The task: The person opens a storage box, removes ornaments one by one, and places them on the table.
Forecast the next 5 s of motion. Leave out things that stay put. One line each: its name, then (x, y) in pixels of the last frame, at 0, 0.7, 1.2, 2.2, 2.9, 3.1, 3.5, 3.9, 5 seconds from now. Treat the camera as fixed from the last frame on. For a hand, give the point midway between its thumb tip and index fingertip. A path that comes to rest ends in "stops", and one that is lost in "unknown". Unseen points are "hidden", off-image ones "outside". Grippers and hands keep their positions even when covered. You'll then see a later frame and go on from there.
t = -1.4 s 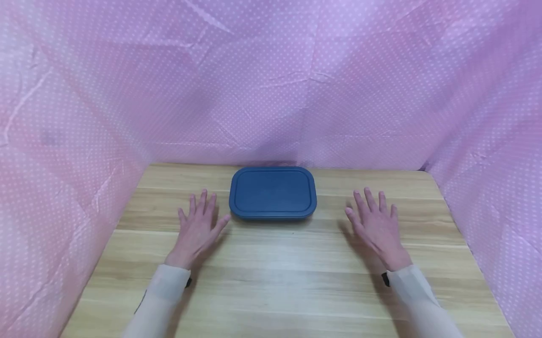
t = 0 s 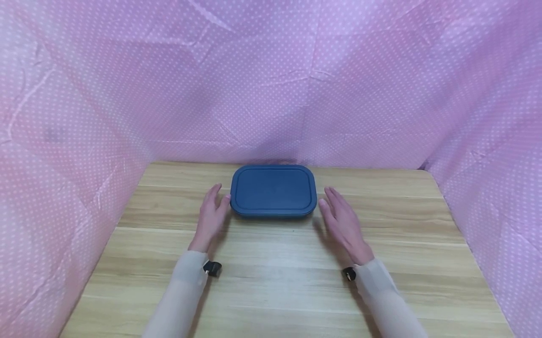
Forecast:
blue box lid: (274, 190) (274, 190) (273, 190) (275, 187) (274, 188) (273, 189) (270, 189) (257, 192) (216, 200)
left hand: (220, 190) (226, 190) (228, 191) (227, 189) (225, 189) (224, 189) (219, 191) (206, 193) (162, 200)
right hand: (322, 195) (315, 191) (314, 194) (317, 192) (318, 193) (318, 194) (315, 196) (303, 198) (261, 208)

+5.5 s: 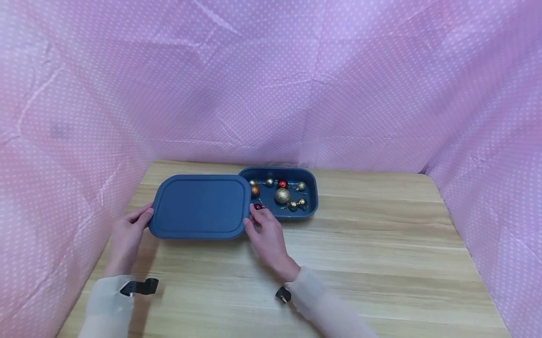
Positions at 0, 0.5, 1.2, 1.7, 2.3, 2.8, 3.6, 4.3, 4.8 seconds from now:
blue box lid: (201, 206) (188, 211) (179, 216) (180, 219) (183, 223) stops
left hand: (145, 206) (134, 213) (127, 218) (129, 221) (134, 226) (131, 228) (167, 207) (212, 210) (232, 207)
right hand: (244, 214) (231, 218) (219, 222) (217, 229) (219, 237) (220, 238) (232, 242) (271, 227) (294, 215)

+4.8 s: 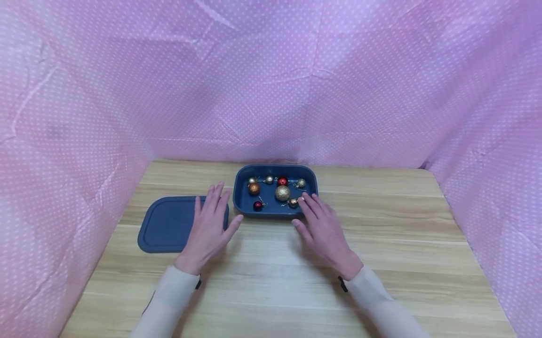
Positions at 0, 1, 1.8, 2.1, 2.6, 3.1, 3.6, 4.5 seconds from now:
blue storage box: (276, 192) (275, 192) (287, 192) stops
large gold glitter ornament: (282, 193) (282, 193) (282, 193) (282, 193) (282, 193) (291, 193) (293, 191) (306, 186)
left hand: (232, 205) (241, 189) (252, 195) (252, 195) unknown
right hand: (294, 211) (309, 192) (315, 193) (301, 192) (292, 195) (292, 196) (293, 192) (308, 189)

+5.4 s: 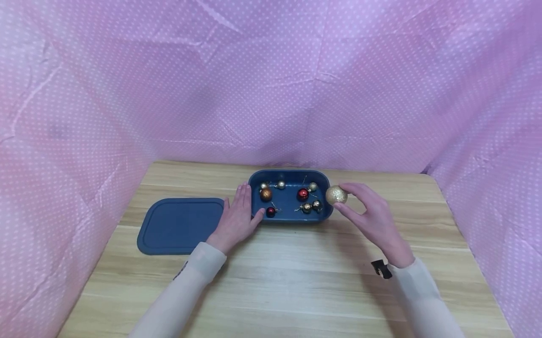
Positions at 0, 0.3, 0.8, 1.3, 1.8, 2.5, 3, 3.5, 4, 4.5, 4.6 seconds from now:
large gold glitter ornament: (335, 196) (341, 202) (346, 212) (345, 215) (346, 220) (344, 219) (360, 227) stops
right hand: (338, 198) (343, 204) (346, 213) (344, 215) (344, 218) (343, 219) (340, 209) (325, 203) (308, 206) (302, 209) (302, 210)

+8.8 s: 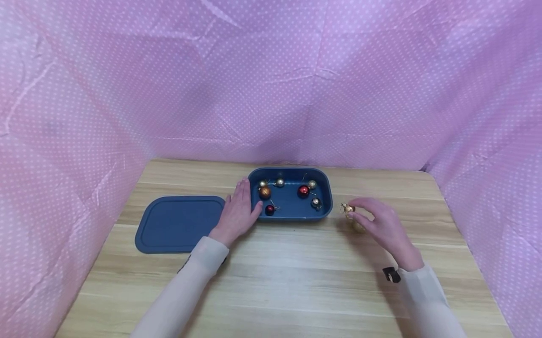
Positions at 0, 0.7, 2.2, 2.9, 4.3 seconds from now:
small shiny gold ornament: (350, 209) (346, 216) (338, 222) (338, 222) hidden
right hand: (350, 211) (344, 219) (338, 224) (341, 205) (280, 200)

